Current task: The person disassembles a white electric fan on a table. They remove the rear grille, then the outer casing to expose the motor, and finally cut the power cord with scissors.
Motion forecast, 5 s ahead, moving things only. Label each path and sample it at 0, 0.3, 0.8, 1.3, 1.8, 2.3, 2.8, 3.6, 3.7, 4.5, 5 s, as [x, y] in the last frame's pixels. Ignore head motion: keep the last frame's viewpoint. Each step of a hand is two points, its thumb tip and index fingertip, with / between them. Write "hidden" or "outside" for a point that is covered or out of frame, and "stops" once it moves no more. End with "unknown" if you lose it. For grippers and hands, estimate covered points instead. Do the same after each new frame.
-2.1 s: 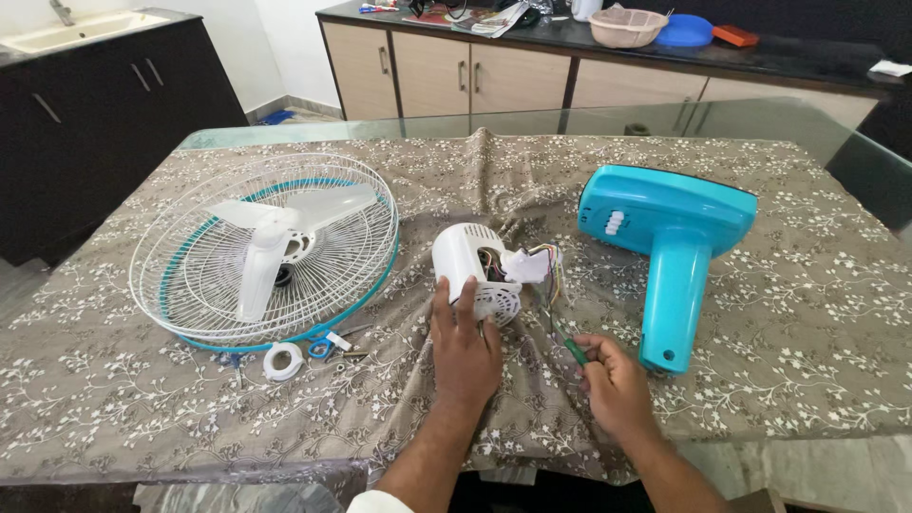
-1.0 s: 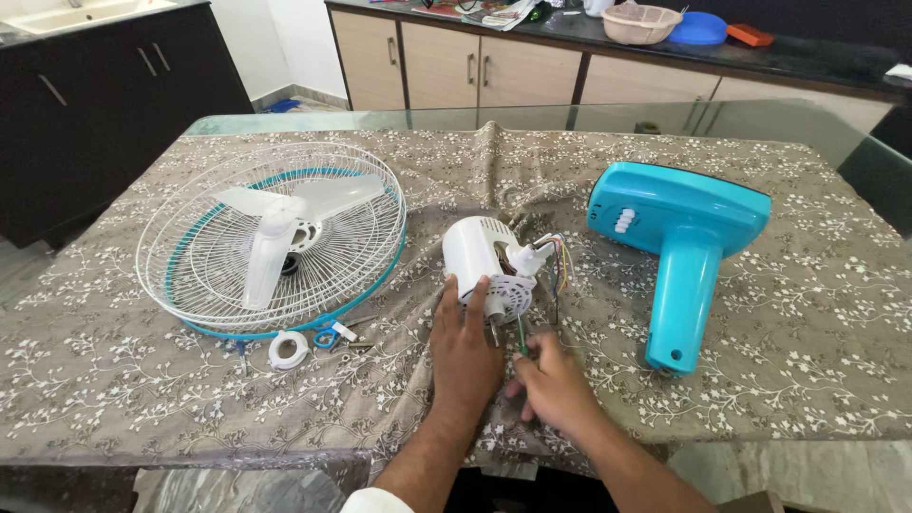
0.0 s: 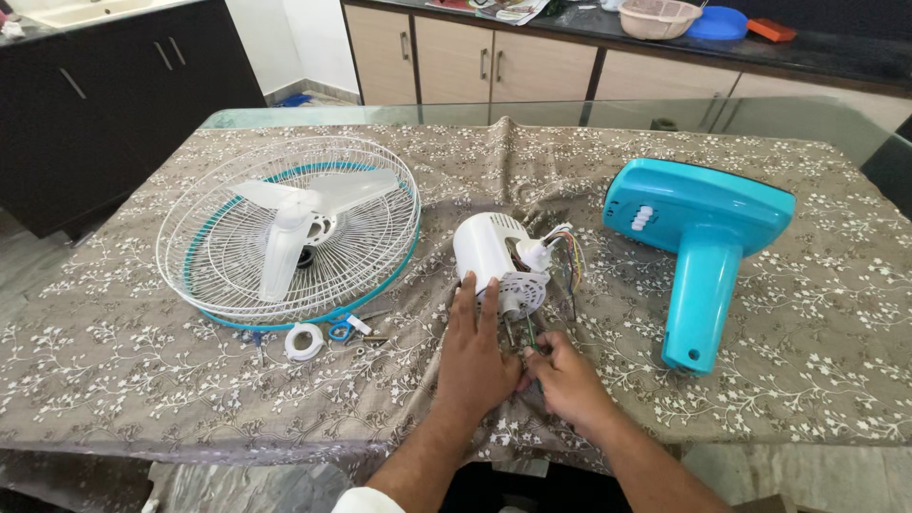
green-handled screwdriver: [534, 338] [532, 338] [567, 332] hidden hidden hidden hidden hidden hidden [558, 312] [553, 317]
left hand: [511, 354]/[488, 279] [516, 354]/[484, 284] [507, 351]/[490, 283] [505, 353]/[490, 289] [508, 352]/[492, 289] [505, 356]/[491, 289] [504, 356]/[493, 292] [504, 357]/[493, 292] [505, 359]/[494, 293] [501, 347]/[501, 295] [507, 334]/[506, 324]
right hand: [526, 353]/[533, 344] [518, 352]/[515, 356] [539, 342]/[544, 345] [528, 307]/[522, 306] [525, 304]/[525, 304] [527, 304]/[523, 306] [531, 304]/[525, 306] [529, 303]/[527, 306] [529, 302]/[524, 307] [528, 327]/[533, 322] [523, 331]/[540, 323]

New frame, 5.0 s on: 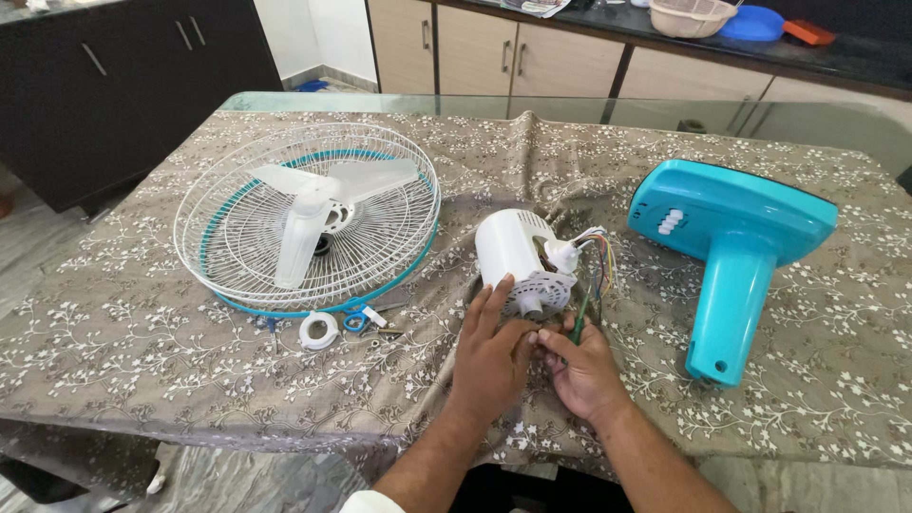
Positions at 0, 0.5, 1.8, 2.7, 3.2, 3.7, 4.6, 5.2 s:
white fan motor housing: [519, 252] [519, 252] [523, 255] [523, 255] [523, 255] [522, 251] [533, 264] [540, 273]
green-handled screwdriver: [580, 319] [577, 323] [553, 333] [435, 300] [414, 332] stops
round white perforated motor cover plate: [537, 295] [536, 297] [531, 299] [531, 299] [531, 299] [537, 295] [546, 312] [558, 326]
left hand: [533, 335]/[532, 324] [529, 338]/[528, 326] [535, 344]/[522, 326] [440, 305]/[430, 298] [499, 314]/[477, 279] [508, 312]/[505, 274] [525, 331]/[500, 321] [552, 345]/[528, 294]
right hand: [547, 332]/[564, 325] [543, 335]/[563, 329] [529, 337]/[533, 338] [509, 365]/[517, 352] [513, 363]/[518, 351] [537, 359]/[555, 316] [569, 342]/[579, 292] [571, 356]/[589, 294]

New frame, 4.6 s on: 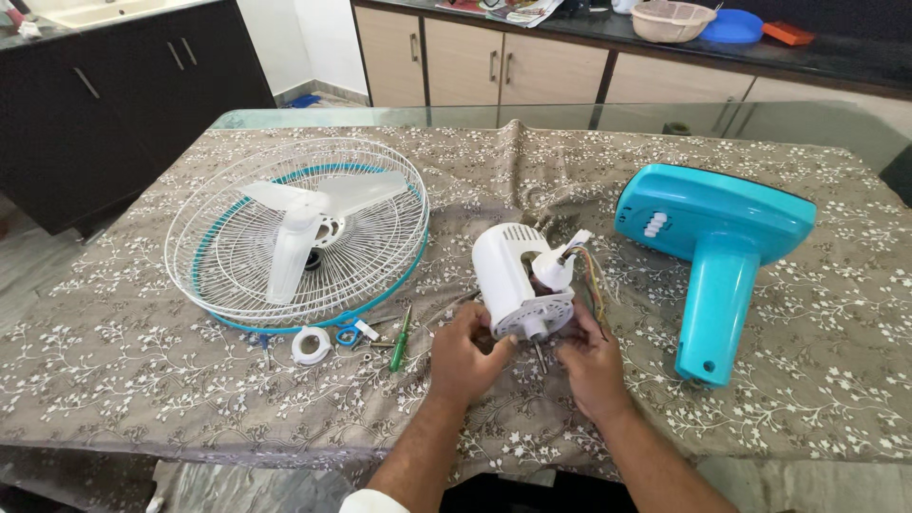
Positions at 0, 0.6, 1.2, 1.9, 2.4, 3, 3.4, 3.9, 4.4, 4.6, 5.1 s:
white fan motor housing: [519, 271] [523, 280] [521, 278] [524, 279] [523, 278] [524, 278] [523, 279] [533, 284] [533, 287] stops
round white perforated motor cover plate: [533, 318] [543, 332] [535, 333] [535, 334] [535, 333] [534, 333] [530, 337] [541, 341] [541, 344] [538, 346] [540, 351]
left hand: [512, 337]/[488, 328] [538, 351]/[512, 301] [527, 355]/[501, 303] [528, 350]/[507, 305] [533, 349]/[506, 301] [535, 347]/[514, 300] [537, 347]/[513, 296] [523, 340]/[498, 294] [498, 315]/[500, 329] [496, 321]/[494, 313] [497, 329]/[486, 292]
right hand: [557, 347]/[566, 297] [557, 361]/[573, 299] [551, 349]/[558, 309] [534, 335]/[548, 305] [541, 335]/[553, 299] [542, 341]/[558, 315] [537, 341]/[568, 335] [581, 323]/[575, 306] [585, 321]/[583, 301] [586, 333]/[582, 293] [582, 321]/[568, 313]

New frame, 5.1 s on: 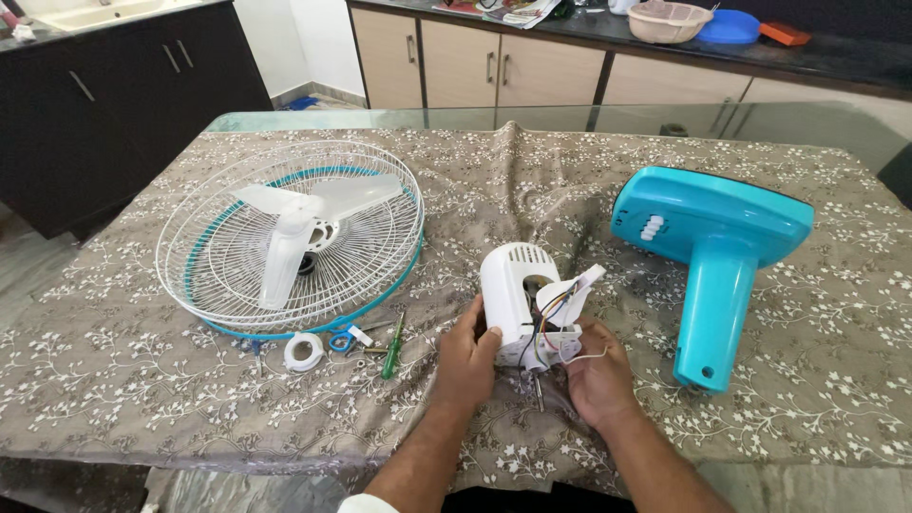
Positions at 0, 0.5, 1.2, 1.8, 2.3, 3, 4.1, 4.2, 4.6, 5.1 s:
white fan motor housing: [524, 295] [518, 296] [520, 282] [543, 282] [552, 280] [549, 277] [528, 281] stops
round white perforated motor cover plate: [537, 355] [533, 344] [527, 329] [552, 327] [564, 326] [557, 321] [538, 334] [537, 334] [533, 352] [537, 340]
left hand: [494, 334]/[482, 296] [518, 342]/[469, 281] [531, 339]/[475, 291] [544, 363]/[508, 309] [550, 366]/[515, 317] [514, 335]/[512, 330] [539, 359]/[524, 297] [537, 354]/[526, 298] [526, 352]/[521, 294] [503, 327]/[491, 285]
right hand: [579, 324]/[565, 316] [564, 339]/[551, 318] [587, 326]/[572, 306] [569, 343]/[637, 312] [638, 329]/[631, 333] [577, 345]/[603, 307] [551, 344]/[545, 300] [541, 341]/[545, 307] [531, 370]/[545, 344] [535, 366]/[554, 317]

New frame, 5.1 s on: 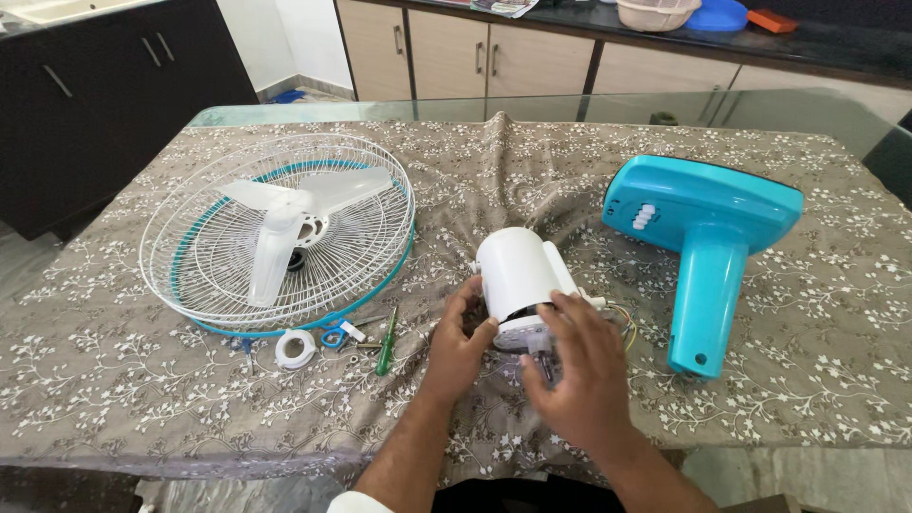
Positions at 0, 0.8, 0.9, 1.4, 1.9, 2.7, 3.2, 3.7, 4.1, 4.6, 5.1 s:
round white perforated motor cover plate: [530, 333] [559, 358] [538, 347] [551, 334] [544, 330] [538, 325] [538, 304] [528, 301] [532, 300] [517, 310] [520, 321]
left hand: [495, 321]/[483, 279] [512, 330]/[497, 289] [515, 333]/[497, 287] [511, 322]/[486, 284] [492, 310]/[480, 285] [522, 353]/[478, 272] [516, 342]/[482, 280] [504, 332]/[477, 308] [509, 326]/[482, 309] [504, 326]/[474, 303] [501, 330]/[497, 325]
right hand: [528, 360]/[546, 310] [502, 386]/[513, 370] [519, 382]/[532, 358] [532, 358]/[566, 368] [547, 345]/[560, 388] [549, 331]/[566, 369] [562, 347]/[590, 310] [537, 345]/[561, 275] [532, 337]/[580, 276] [529, 346]/[583, 282] [525, 356]/[578, 283]

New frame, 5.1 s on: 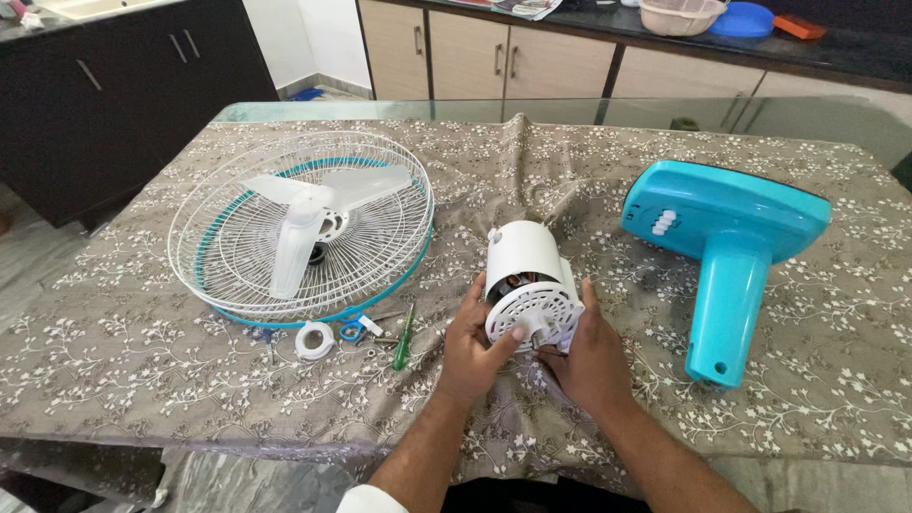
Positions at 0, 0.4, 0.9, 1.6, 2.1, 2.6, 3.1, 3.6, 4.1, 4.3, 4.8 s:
white fan motor housing: [526, 266] [519, 268] [515, 269] [515, 278] [516, 277] [516, 276] [520, 278] [530, 294] [532, 291] [531, 293] [521, 316]
round white perforated motor cover plate: [534, 318] [521, 332] [518, 359] [639, 290] [641, 308] stops
left hand: [516, 326]/[511, 321] [471, 312]/[490, 276] [439, 305]/[479, 276] [488, 310]/[483, 277] [506, 319]/[489, 286] [483, 305]/[478, 318] [534, 332]/[523, 330] [560, 358]/[545, 352] [489, 287]/[491, 304] [502, 278]/[506, 312] [487, 311]/[489, 306]
right hand: [538, 353]/[593, 282] [526, 355]/[557, 316] [541, 381]/[540, 363] [652, 314]/[646, 321] [597, 331]/[612, 311] [533, 359]/[564, 311] [577, 337]/[577, 307] [590, 321]/[592, 315] [567, 351]/[585, 292] [554, 346]/[573, 304] [565, 353]/[577, 320]

